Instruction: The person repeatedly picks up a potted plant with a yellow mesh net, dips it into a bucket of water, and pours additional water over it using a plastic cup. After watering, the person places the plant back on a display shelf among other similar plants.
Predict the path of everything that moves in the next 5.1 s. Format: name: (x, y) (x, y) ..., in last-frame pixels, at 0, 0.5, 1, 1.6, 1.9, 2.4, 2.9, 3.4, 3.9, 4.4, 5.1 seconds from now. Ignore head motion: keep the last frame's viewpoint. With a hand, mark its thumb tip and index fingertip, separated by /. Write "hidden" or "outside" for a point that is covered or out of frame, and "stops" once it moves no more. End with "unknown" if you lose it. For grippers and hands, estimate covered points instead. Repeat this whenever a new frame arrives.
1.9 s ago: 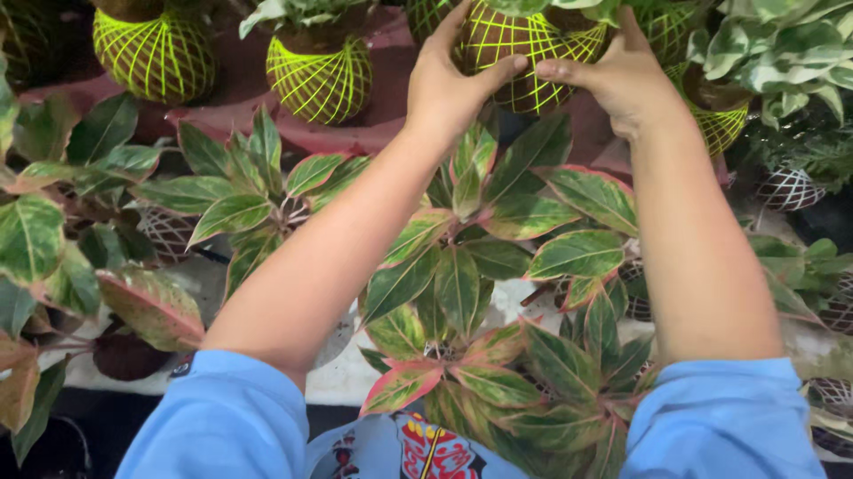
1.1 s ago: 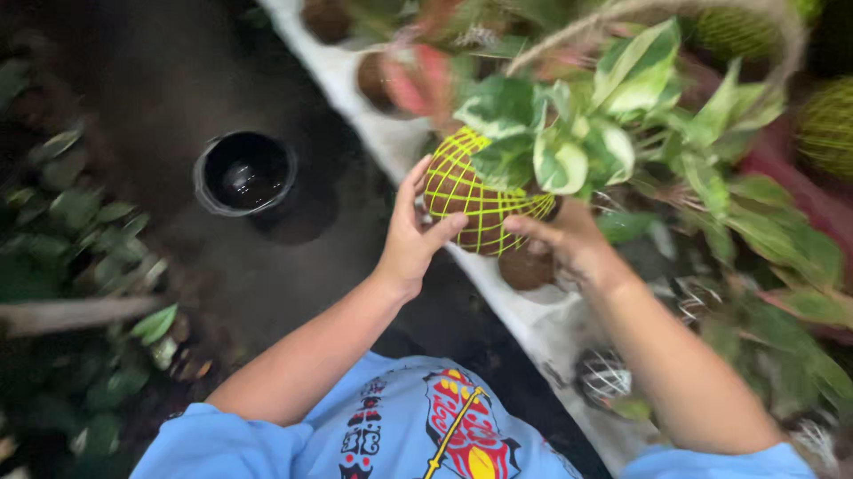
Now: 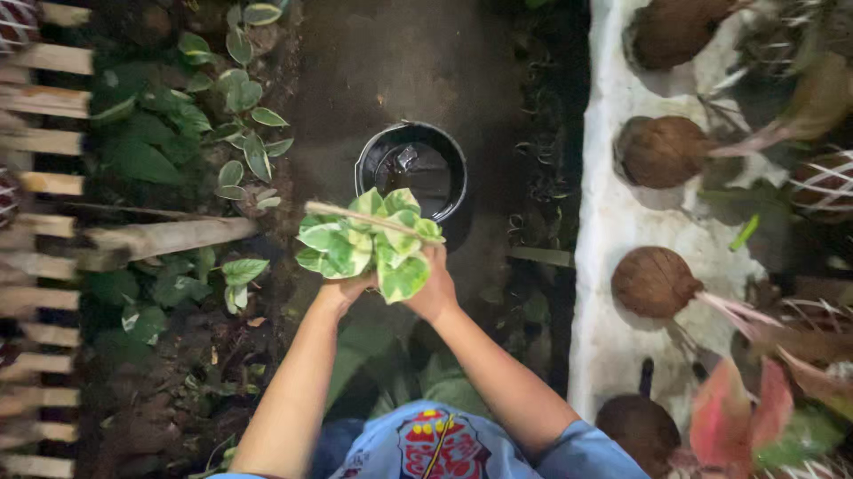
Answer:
variegated plant in yellow mesh pot: (373, 246) (364, 223) (384, 184) (392, 160) (389, 155) (399, 161) (403, 166) (402, 165) (395, 161) (391, 158) (393, 166)
clear plastic cup: (405, 158) (405, 158) (405, 174) (406, 193) (406, 202) (423, 179) (420, 175) (411, 170) (420, 184) (439, 185) (437, 170)
left hand: (392, 274)/(373, 228) (379, 231)/(370, 212) (385, 189)/(387, 181) (394, 177)/(386, 159) (393, 172)/(383, 153) (406, 179)/(392, 164) (410, 181)/(392, 165) (410, 182)/(395, 164) (403, 178)/(385, 163) (395, 178)/(379, 160) (384, 176)/(388, 163)
right hand: (377, 282)/(393, 238) (424, 215)/(422, 196) (414, 171)/(407, 153) (415, 195)/(407, 180) (417, 215)/(402, 202) (423, 191)/(426, 167) (418, 183)/(429, 160) (411, 177)/(427, 160) (425, 195)/(431, 175) (453, 198)/(446, 184) (415, 184)/(409, 174)

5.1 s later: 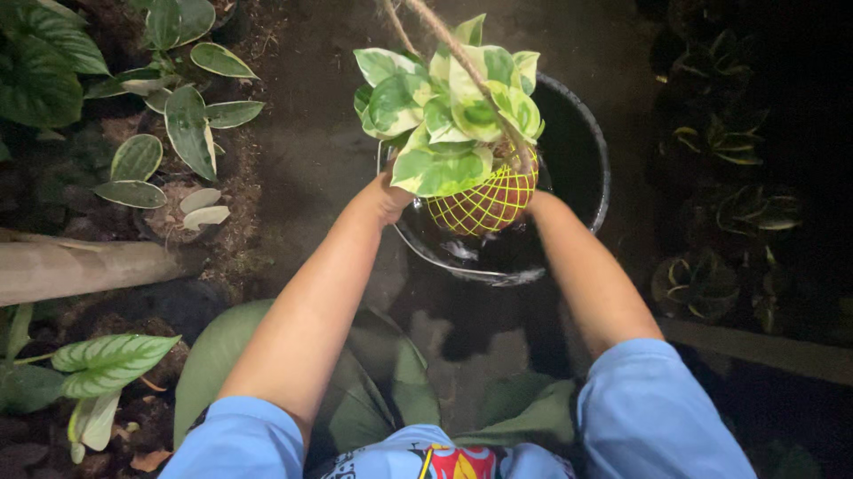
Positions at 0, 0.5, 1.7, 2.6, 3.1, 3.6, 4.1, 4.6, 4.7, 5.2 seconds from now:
variegated plant in yellow mesh pot: (464, 144) (464, 141) (493, 146) (486, 138) (474, 138) (468, 132) (481, 136) (490, 140) stops
clear plastic cup: (560, 156) (568, 124) hidden (576, 80) (580, 74) (585, 68) (589, 61) hidden hidden hidden
left hand: (445, 163)/(450, 141) (456, 187)/(454, 143) (480, 192)/(466, 133) (478, 181)/(458, 128) (469, 184)/(448, 126) (463, 174)/(437, 119) (477, 182)/(450, 133) (487, 183)/(460, 136) stops
right hand: (481, 195)/(470, 178) (555, 147)/(558, 118) (555, 94)/(558, 61) (555, 102)/(575, 75) (482, 158)/(499, 133) (490, 181)/(485, 161) (558, 91)/(577, 63) (553, 98)/(564, 67) (555, 99)/(564, 68) (548, 96)/(551, 63)

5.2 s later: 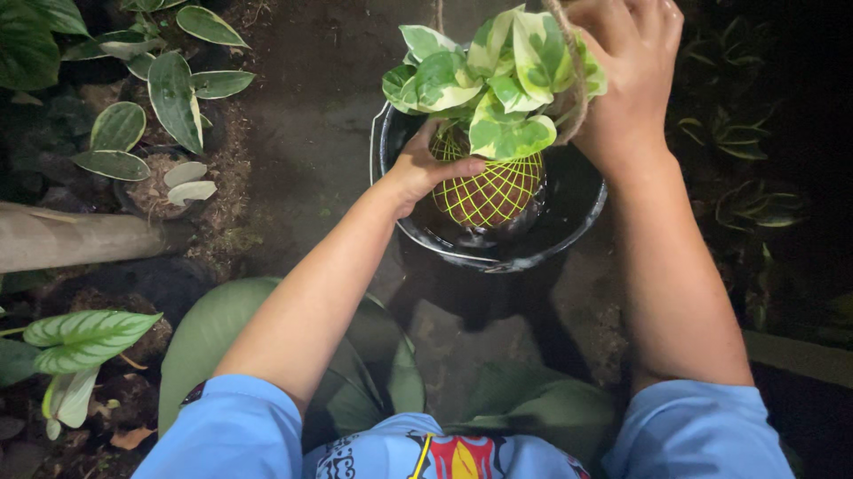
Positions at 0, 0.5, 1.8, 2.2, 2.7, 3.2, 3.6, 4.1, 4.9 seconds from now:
variegated plant in yellow mesh pot: (489, 126) (481, 120) (469, 107) (484, 117) (485, 120) (482, 121) (475, 116) (466, 110) (473, 113)
clear plastic cup: hidden (579, 48) (546, 122) (607, 51) (591, 83) (583, 70) (578, 62) (561, 76) (540, 91)
left hand: (480, 170)/(458, 119) (473, 166)/(450, 110) (463, 151)/(434, 104) (480, 166)/(451, 112) (483, 167)/(449, 117) (477, 169)/(446, 118) (469, 166)/(441, 116) (460, 156)/(434, 108) (465, 153)/(434, 108)
right hand: (552, 75)/(557, 38) (554, 81)/(576, 49) (537, 140)/(532, 116) (579, 75)/(594, 42) (570, 75)/(581, 24) (564, 79)/(561, 29) (563, 88)/(577, 53) (507, 165)/(512, 160) (538, 98)/(544, 76)

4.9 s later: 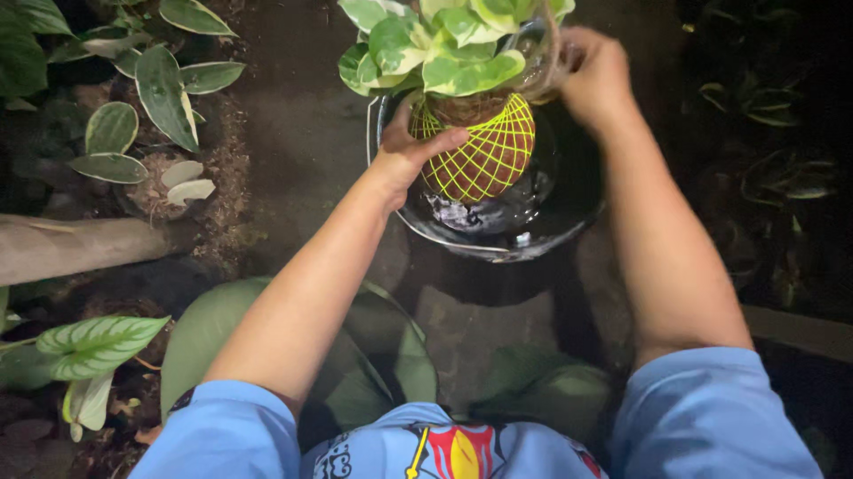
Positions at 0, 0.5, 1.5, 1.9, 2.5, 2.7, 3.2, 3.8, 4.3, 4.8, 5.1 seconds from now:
variegated plant in yellow mesh pot: (471, 93) (478, 105) (476, 103) (473, 102) (468, 107) (471, 107) (474, 104) (483, 102) (485, 107) (484, 106) (481, 101)
clear plastic cup: (544, 64) (579, 49) hidden hidden hidden hidden (592, 30) (578, 50) (572, 62) (572, 65) (583, 38)
left hand: (463, 139)/(429, 89) (472, 149)/(441, 100) (468, 154)/(447, 101) (464, 151)/(429, 98) (463, 152)/(440, 101) (466, 152)/(440, 101) (466, 154)/(436, 100) (477, 155)/(443, 101) (477, 157)/(444, 99) (478, 156)/(426, 105) (473, 155)/(434, 98)
right hand: (541, 71)/(547, 47) (566, 39)/(588, 17) (570, 52)/(565, 28) (550, 102)/(557, 70) (487, 154)/(485, 141) (496, 135)/(492, 118) (568, 44)/(574, 16) (554, 44)/(570, 20) (572, 66)/(576, 40) (564, 57)/(564, 21) (590, 48)/(596, 16)

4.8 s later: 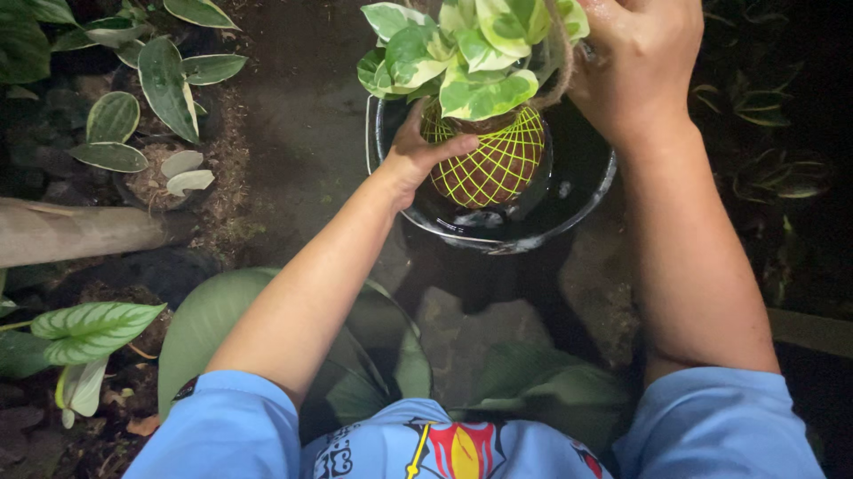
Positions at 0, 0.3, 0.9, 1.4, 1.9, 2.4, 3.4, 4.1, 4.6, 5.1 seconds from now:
variegated plant in yellow mesh pot: (481, 100) (479, 94) (469, 97) (471, 104) (473, 101) (481, 104) (479, 102) (492, 76) (513, 57) (558, 71)
clear plastic cup: (566, 53) (578, 31) hidden hidden (578, 23) (574, 61) (586, 28) hidden hidden hidden
left hand: (475, 147)/(425, 99) (470, 145)/(433, 92) (463, 145)/(435, 100) (464, 150)/(445, 101) (464, 146)/(438, 99) (474, 150)/(452, 97) (470, 149)/(445, 95) (495, 113)/(439, 59) (509, 103)/(461, 32) (506, 108)/(486, 41)
right hand: (559, 45)/(558, 9) (584, 41)/(591, 10) (513, 144)/(519, 139) (506, 124)/(505, 105) (556, 39)/(558, 14) (552, 48)/(555, 4) (590, 48)/(596, 17) (548, 119)/(565, 91) (615, 87)/(545, 80) (620, 91)/(551, 70)

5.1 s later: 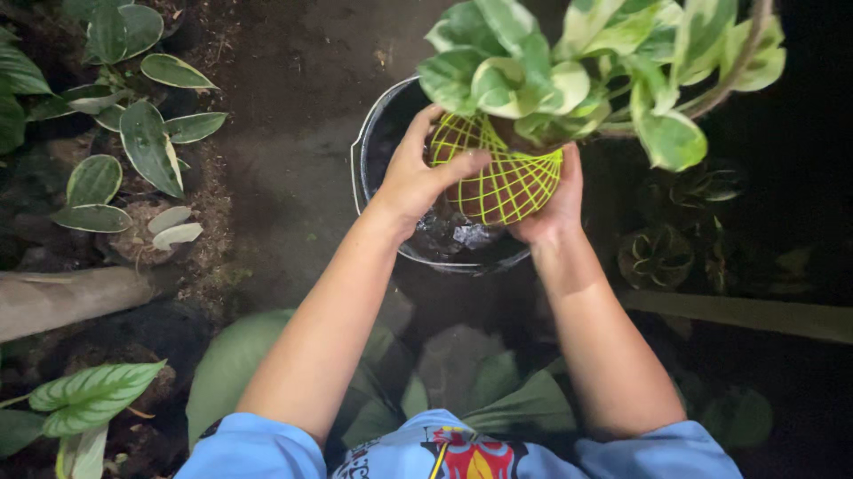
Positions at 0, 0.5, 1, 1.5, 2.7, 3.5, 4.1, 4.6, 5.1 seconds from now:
variegated plant in yellow mesh pot: (520, 122) (506, 137) (498, 134) (497, 134) (493, 134) (502, 128) (511, 125) (513, 124) (509, 119)
left hand: (484, 159)/(458, 102) (437, 126)/(455, 127) (419, 127)/(441, 127) (419, 126)/(437, 127) (412, 138)/(421, 130) (421, 121)/(436, 115) (440, 123)/(464, 119) (447, 124)/(461, 110) (467, 150)/(450, 122)
right hand: (570, 133)/(512, 119) (554, 143)/(501, 130) (550, 139)/(499, 132) (540, 148)/(500, 141) (545, 138)/(503, 132) (560, 138)/(516, 128) (556, 137)/(533, 118) (565, 129)/(533, 113) (568, 120)/(528, 111)

